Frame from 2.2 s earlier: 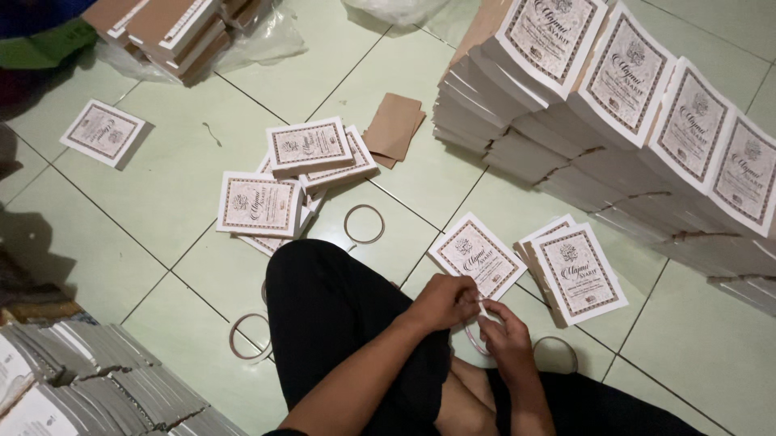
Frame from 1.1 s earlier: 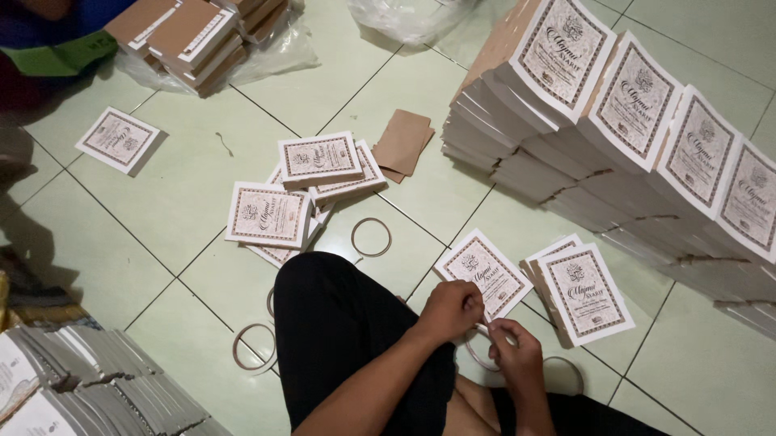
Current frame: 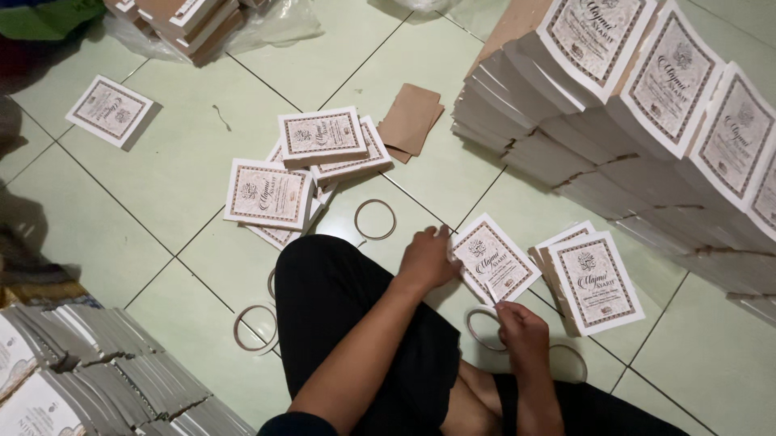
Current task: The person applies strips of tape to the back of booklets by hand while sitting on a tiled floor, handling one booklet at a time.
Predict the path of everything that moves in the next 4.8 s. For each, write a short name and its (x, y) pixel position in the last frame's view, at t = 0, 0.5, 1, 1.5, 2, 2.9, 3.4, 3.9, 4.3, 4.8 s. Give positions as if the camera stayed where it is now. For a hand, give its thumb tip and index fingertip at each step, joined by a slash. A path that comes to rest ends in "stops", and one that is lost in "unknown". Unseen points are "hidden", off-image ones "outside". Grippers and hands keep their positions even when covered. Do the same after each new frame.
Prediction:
thin roll of white tape: (489, 329) (485, 329) (463, 299) (461, 300) (460, 298) (499, 347) stops
left hand: (460, 267)/(446, 243) (443, 259)/(445, 252) (431, 253)/(441, 247) (437, 252)/(443, 249) (445, 250)/(447, 251) (440, 252)/(446, 254) (443, 252)/(446, 253) (442, 250)/(444, 252) (440, 250)/(444, 253) (477, 290)/(481, 277)
right hand: (500, 307)/(497, 306) (501, 306)/(497, 309) (462, 266)/(461, 269) (461, 266)/(461, 271) (461, 267)/(460, 270) (500, 314)/(501, 313) stops

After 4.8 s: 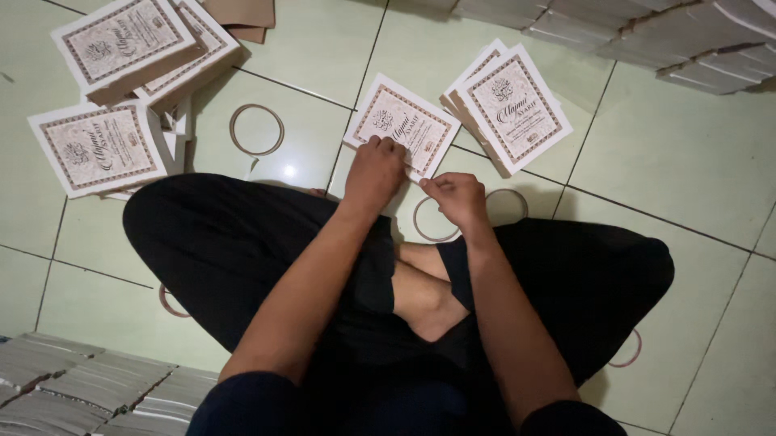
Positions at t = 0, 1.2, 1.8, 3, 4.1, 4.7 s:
white booklet with ornate brown border: (401, 127) (401, 127) (401, 127) (402, 133) (521, 92) (509, 111)
thin roll of white tape: (438, 218) (440, 217) (468, 216) (447, 205) (453, 218) (440, 215)
left hand: (398, 167)/(397, 151) (427, 183)/(397, 151) (431, 187)/(403, 157) (363, 145)/(349, 140) (478, 87)/(463, 72) (265, 91)/(241, 70)
right hand: (426, 183)/(430, 185) (422, 188)/(436, 192) (482, 200)/(473, 187) (445, 189)/(455, 181) (439, 200)/(443, 191) (437, 199)/(439, 187)

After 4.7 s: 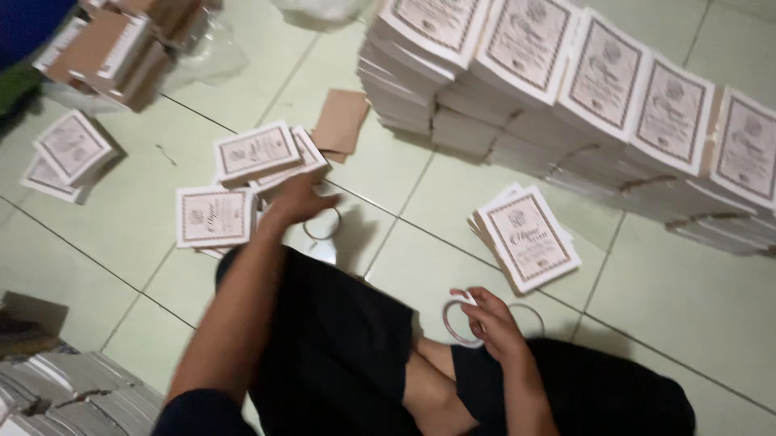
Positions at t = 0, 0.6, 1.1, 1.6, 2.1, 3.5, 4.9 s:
white booklet with ornate brown border: (215, 217) (217, 218) (210, 208) (316, 178) (431, 258) (423, 242) (423, 242)
thin roll of white tape: (464, 321) (469, 322) (467, 322) (466, 322) (480, 320) (460, 316) (446, 299)
left hand: (344, 200)/(330, 185) (220, 231)/(191, 244) (196, 224)/(159, 223) (292, 179)/(264, 158) (405, 260)/(391, 239) (439, 288)/(439, 270) (448, 296)/(444, 294)
right hand: (462, 306)/(466, 295) (470, 307)/(472, 301) (469, 307)/(473, 301) (466, 300)/(468, 294) (488, 296)/(493, 295) (458, 301)/(455, 291) (437, 305)/(440, 281)

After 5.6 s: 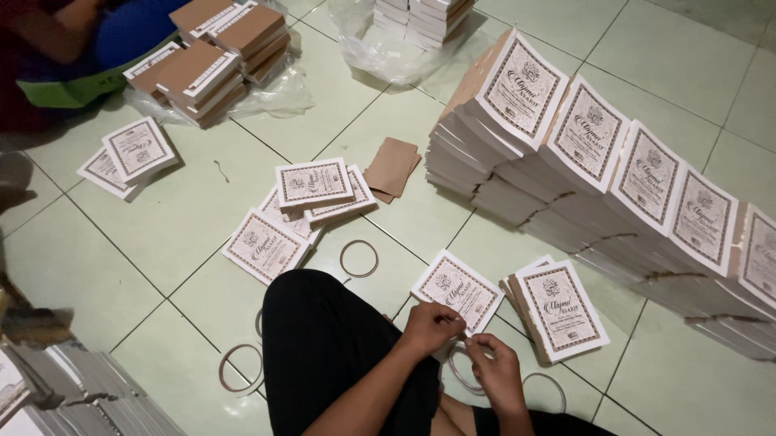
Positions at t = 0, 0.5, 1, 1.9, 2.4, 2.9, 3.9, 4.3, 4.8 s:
left hand: (462, 324)/(462, 322) (450, 310)/(451, 301) (428, 306)/(422, 290) (437, 306)/(429, 287) (438, 304)/(424, 284) (437, 305)/(420, 283) (469, 340)/(472, 332) (458, 320)/(461, 317) (442, 308)/(454, 307)
right hand: (468, 342)/(468, 344) (464, 336)/(463, 337) (480, 349)/(477, 350) (473, 362)/(473, 353) (473, 354)/(472, 341) (474, 352)/(471, 347) (481, 350)/(475, 351) (473, 338)/(468, 341) (467, 331)/(464, 330)

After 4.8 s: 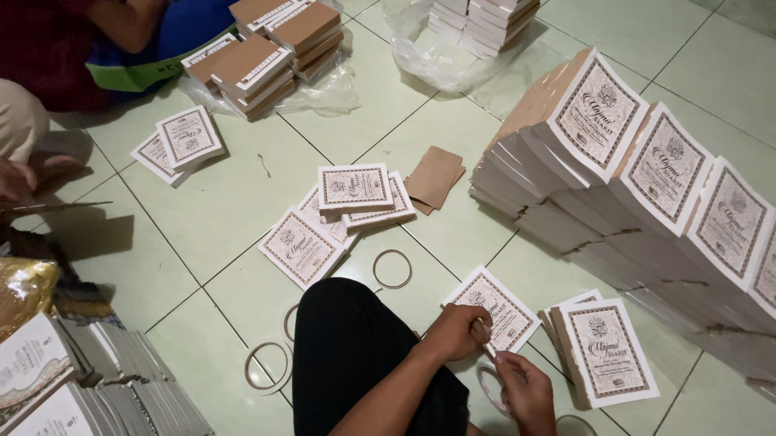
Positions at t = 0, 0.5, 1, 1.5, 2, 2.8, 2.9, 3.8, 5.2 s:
thin roll of white tape: (500, 389) (488, 385) (480, 394) (484, 384) (480, 367) (469, 352) (468, 352) (468, 352) (507, 405)
left hand: (476, 332)/(489, 332) (467, 316)/(459, 290) (448, 317)/(448, 314) (449, 314)/(445, 309) (441, 304)/(445, 303) (437, 303)/(442, 297) (437, 304)/(442, 298) (442, 301)/(446, 299) (443, 300)/(444, 299)
right hand: (499, 358)/(496, 356) (492, 356)/(488, 358) (485, 356)/(479, 361) (488, 350)/(485, 352) (481, 331)/(478, 335) (463, 317)/(463, 319) (463, 317)/(462, 318) (461, 316)/(462, 319) (507, 363)/(507, 367)

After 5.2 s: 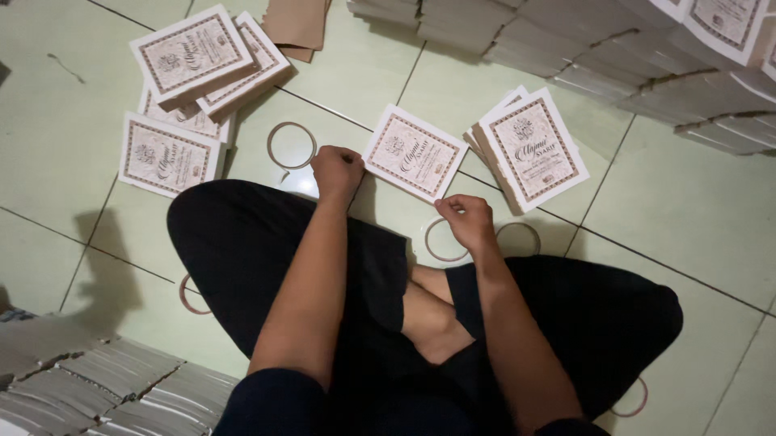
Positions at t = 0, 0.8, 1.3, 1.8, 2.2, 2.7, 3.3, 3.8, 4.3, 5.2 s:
white booklet with ornate brown border: (415, 154) (415, 154) (415, 154) (415, 154) (415, 154) (413, 161) (413, 159) (416, 158) (410, 138) (517, 139)
left hand: (355, 162)/(356, 159) (430, 203)/(404, 178) (438, 208)/(405, 177) (436, 207)/(405, 177) (405, 177)/(380, 157) (383, 167)/(359, 161) (394, 165)/(377, 161) (408, 169)/(396, 175) (390, 163)/(383, 147) (494, 150)/(474, 147)
right hand: (439, 201)/(441, 204) (441, 209)/(439, 204) (443, 209)/(439, 209) (434, 212)/(445, 216) (452, 211)/(451, 212) (445, 219)/(453, 207) (457, 211)/(461, 203) (464, 207)/(467, 201) (465, 202)/(462, 203) (446, 217)/(451, 215)

